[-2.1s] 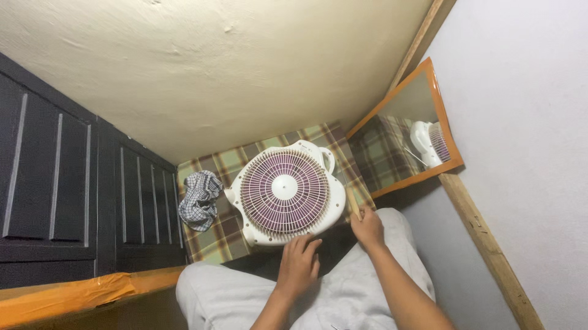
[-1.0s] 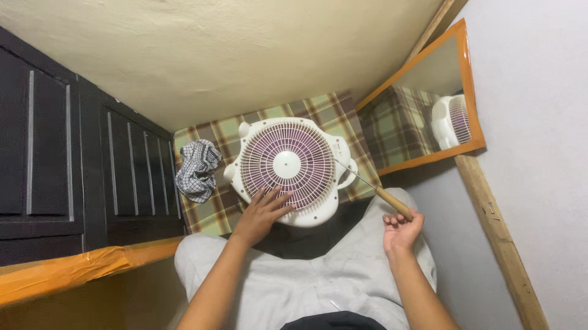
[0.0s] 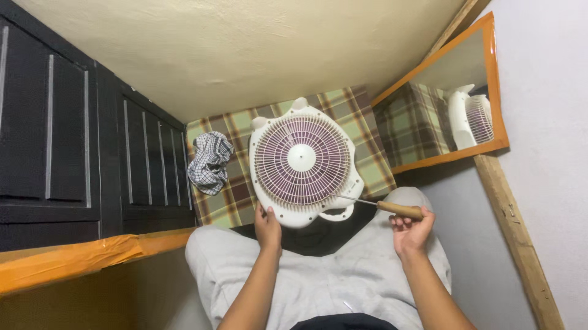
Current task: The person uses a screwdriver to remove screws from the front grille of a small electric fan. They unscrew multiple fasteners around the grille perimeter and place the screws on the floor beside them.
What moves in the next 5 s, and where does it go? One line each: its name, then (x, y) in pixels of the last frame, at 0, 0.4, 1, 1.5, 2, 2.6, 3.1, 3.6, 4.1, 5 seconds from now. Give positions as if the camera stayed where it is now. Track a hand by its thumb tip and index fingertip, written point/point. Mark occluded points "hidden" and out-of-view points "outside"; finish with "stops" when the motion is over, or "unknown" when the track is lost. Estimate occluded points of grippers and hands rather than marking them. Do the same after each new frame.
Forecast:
wooden-handled screwdriver: (380, 205) (368, 187) (379, 176) (357, 203) (341, 218) (332, 220) (318, 226) (314, 231) (319, 233) (311, 225)
left hand: (271, 208)/(261, 201) (277, 209)/(256, 201) (298, 220)/(258, 205) (301, 225)/(256, 203) (299, 223)/(256, 203) (298, 222)/(255, 202) (298, 221)/(255, 201) (297, 222)/(254, 202) stops
right hand: (425, 207)/(413, 215) (401, 205)/(389, 201) (399, 203)/(390, 189) (396, 202)/(381, 200) (357, 215)/(354, 213) (342, 222)/(340, 218) (310, 238)/(311, 226) (312, 245)/(312, 231) (319, 250)/(321, 232) (309, 236)/(313, 227)

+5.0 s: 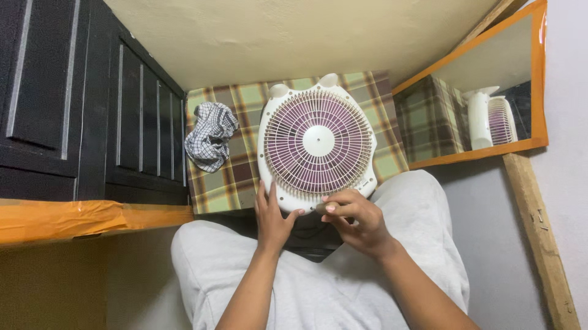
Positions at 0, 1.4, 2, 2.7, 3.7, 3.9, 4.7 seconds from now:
left hand: (302, 213)/(272, 183) (314, 215)/(316, 211) (315, 215)/(315, 212) (316, 212)/(313, 207) (307, 217)/(296, 196) stops
right hand: (322, 221)/(330, 210) (317, 228)/(325, 221) (318, 224)/(328, 213) (322, 230)/(329, 214) (332, 223)/(338, 209) (324, 234)/(338, 214) (331, 230)/(338, 217)

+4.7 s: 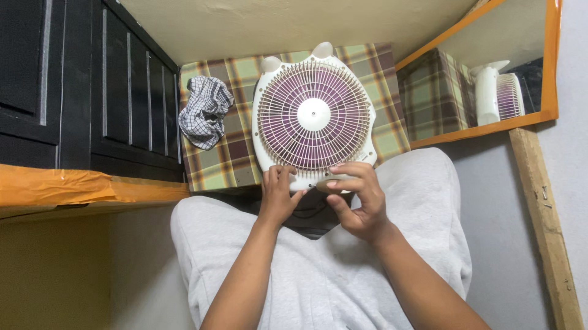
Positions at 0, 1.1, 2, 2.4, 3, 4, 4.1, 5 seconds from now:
right hand: (327, 200)/(334, 186) (321, 192)/(333, 183) (315, 204)/(319, 189) (322, 199)/(319, 186) (314, 208)/(325, 191) (318, 196)/(329, 183) (327, 188)/(330, 180) (332, 185)/(332, 174)

